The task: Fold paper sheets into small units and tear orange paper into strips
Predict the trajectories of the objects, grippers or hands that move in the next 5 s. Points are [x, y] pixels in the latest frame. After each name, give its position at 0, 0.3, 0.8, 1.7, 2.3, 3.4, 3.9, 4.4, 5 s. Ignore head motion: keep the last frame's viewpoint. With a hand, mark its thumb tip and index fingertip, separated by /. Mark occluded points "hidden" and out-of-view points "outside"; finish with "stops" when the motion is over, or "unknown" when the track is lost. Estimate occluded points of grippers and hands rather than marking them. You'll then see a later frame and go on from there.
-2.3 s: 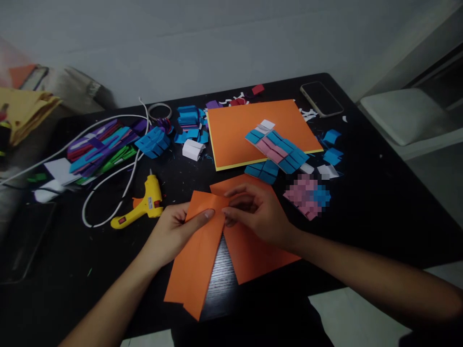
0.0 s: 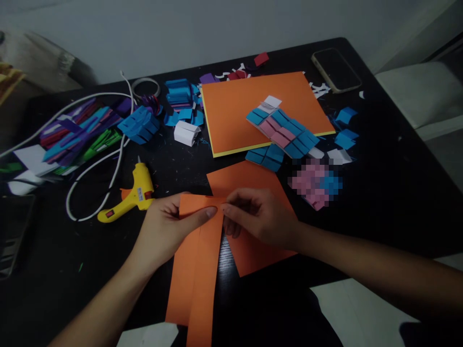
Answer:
folded orange paper strip: [196, 265] [196, 264] [196, 265] [199, 268] [200, 259] [203, 212] [206, 220] [201, 220] [200, 221]
left hand: [217, 209]/[212, 210] [218, 209]/[212, 210] [217, 211]/[211, 213] [210, 199]/[206, 213] [214, 205]/[216, 209] [192, 223]/[188, 215] [194, 241]/[201, 225] [189, 255]/[204, 234] [193, 264]/[206, 239]
right hand: [217, 208]/[225, 219] [215, 214]/[224, 220] [216, 212]/[224, 219] [216, 211]/[224, 218] [222, 197]/[227, 204] [242, 197]/[244, 180] [230, 231]/[220, 237] [222, 235]/[213, 238] [226, 237]/[216, 235]

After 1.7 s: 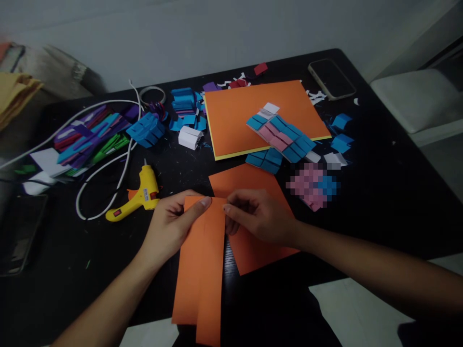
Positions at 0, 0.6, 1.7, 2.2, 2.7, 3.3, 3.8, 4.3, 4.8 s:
folded orange paper strip: [201, 264] [202, 255] [205, 211] [208, 220] [203, 220] stops
left hand: [212, 200]/[208, 213] [216, 205]/[217, 209] [195, 222]/[191, 215] [196, 240]/[203, 225] [191, 253]/[206, 234] [195, 262]/[207, 238] [195, 260]/[209, 235] [195, 260]/[209, 236] [227, 247]/[216, 220]
right hand: [218, 210]/[225, 218] [223, 197]/[228, 204] [242, 197]/[244, 182] [231, 231]/[221, 236] [223, 235]/[215, 238] [227, 237]/[217, 234] [233, 232]/[218, 218] [243, 224]/[227, 210] [256, 217]/[245, 197]

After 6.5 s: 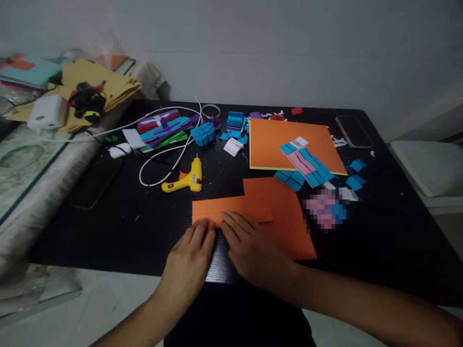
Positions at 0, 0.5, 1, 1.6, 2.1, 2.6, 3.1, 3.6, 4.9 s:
folded orange paper strip: [231, 211] [232, 211] [232, 211] [232, 211] [233, 211] [231, 210] [249, 211] [249, 221] [254, 233]
left hand: [199, 241]/[214, 223] [227, 233]/[228, 210] [202, 236]/[193, 214] [202, 237]/[193, 215] [199, 234]/[193, 214] [235, 233]/[238, 214] [258, 192]/[250, 193] [259, 202]/[258, 203] [260, 220]/[250, 226]
right hand: [228, 242]/[219, 222] [246, 233]/[247, 214] [245, 232]/[245, 215] [228, 241]/[230, 217] [264, 224]/[259, 212] [271, 219]/[254, 216] [273, 182]/[261, 180] [262, 207]/[250, 186] [262, 195]/[263, 201]

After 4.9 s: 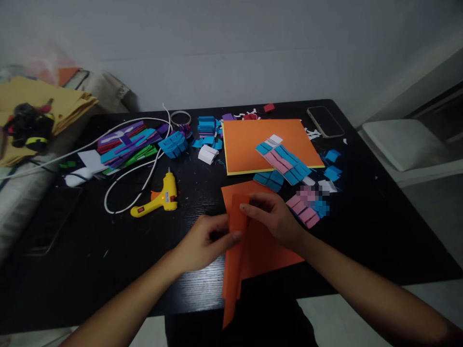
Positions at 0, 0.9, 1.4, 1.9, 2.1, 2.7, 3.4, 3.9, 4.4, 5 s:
folded orange paper strip: [234, 251] [237, 258] [248, 252] [252, 256] [253, 257] [253, 259] [253, 258] [255, 257] [258, 266] [211, 248]
left hand: [240, 234]/[232, 241] [233, 218]/[231, 225] [227, 215]/[230, 212] [228, 220]/[233, 214] [228, 221]/[233, 216] [227, 220]/[231, 215] [224, 211]/[221, 220] [221, 209]/[219, 216] [230, 213]/[226, 219] [175, 245]/[174, 247]
right hand: [237, 208]/[240, 212] [237, 207]/[237, 212] [236, 210]/[237, 212] [233, 215]/[234, 220] [232, 216]/[234, 221] [232, 216]/[233, 220] [232, 212]/[234, 215] [230, 213]/[232, 221] [223, 224]/[228, 234] [242, 247]/[247, 244]

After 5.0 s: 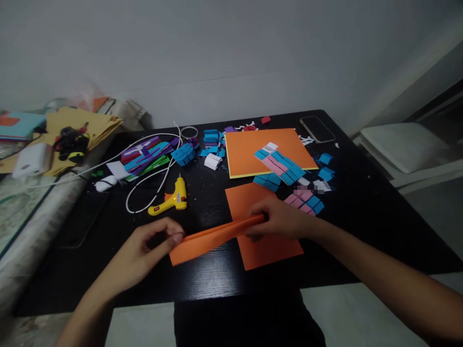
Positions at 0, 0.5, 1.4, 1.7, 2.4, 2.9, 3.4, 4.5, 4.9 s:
folded orange paper strip: [217, 238] [213, 240] [221, 250] [219, 249] [217, 252] [215, 252] [214, 251] stops
left hand: [187, 233]/[186, 237] [233, 228]/[226, 232] [233, 211]/[226, 224] [231, 210]/[225, 223] [233, 212]/[223, 226] [233, 214]/[224, 226] [233, 214]/[227, 226] [231, 210]/[226, 224] [229, 208]/[225, 220]
right hand: [243, 237]/[248, 236] [232, 219]/[237, 212] [232, 221]/[229, 209] [234, 219]/[231, 208] [234, 219]/[233, 211] [234, 220]/[233, 211] [234, 219]/[235, 212] [233, 213]/[235, 221] [234, 212]/[236, 220]

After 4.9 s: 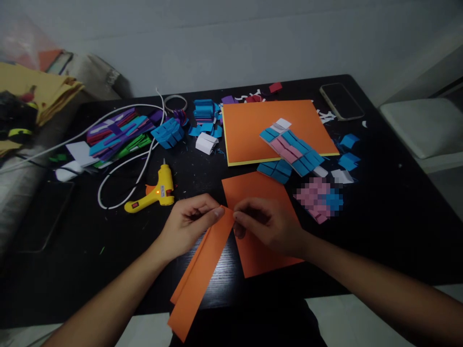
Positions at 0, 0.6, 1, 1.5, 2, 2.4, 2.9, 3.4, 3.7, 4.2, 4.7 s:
folded orange paper strip: [202, 267] [202, 251] [200, 252] [207, 244] [210, 219] [209, 218] [206, 218] stops
left hand: [225, 209]/[220, 222] [225, 206]/[221, 216] [227, 211]/[222, 221] [226, 215]/[221, 225] [197, 219]/[206, 217] [199, 227]/[206, 216] [200, 231]/[206, 220] [198, 234]/[205, 224] [199, 234]/[205, 225] [199, 235]/[208, 221] [197, 243]/[209, 222]
right hand: [232, 214]/[234, 223] [237, 205]/[236, 213] [237, 206]/[240, 211] [237, 198]/[240, 206] [236, 211]/[229, 211] [228, 220]/[223, 224] [228, 224]/[220, 226] [226, 228]/[219, 229] [226, 227]/[221, 230] [222, 225]/[213, 218] [233, 221]/[232, 208]

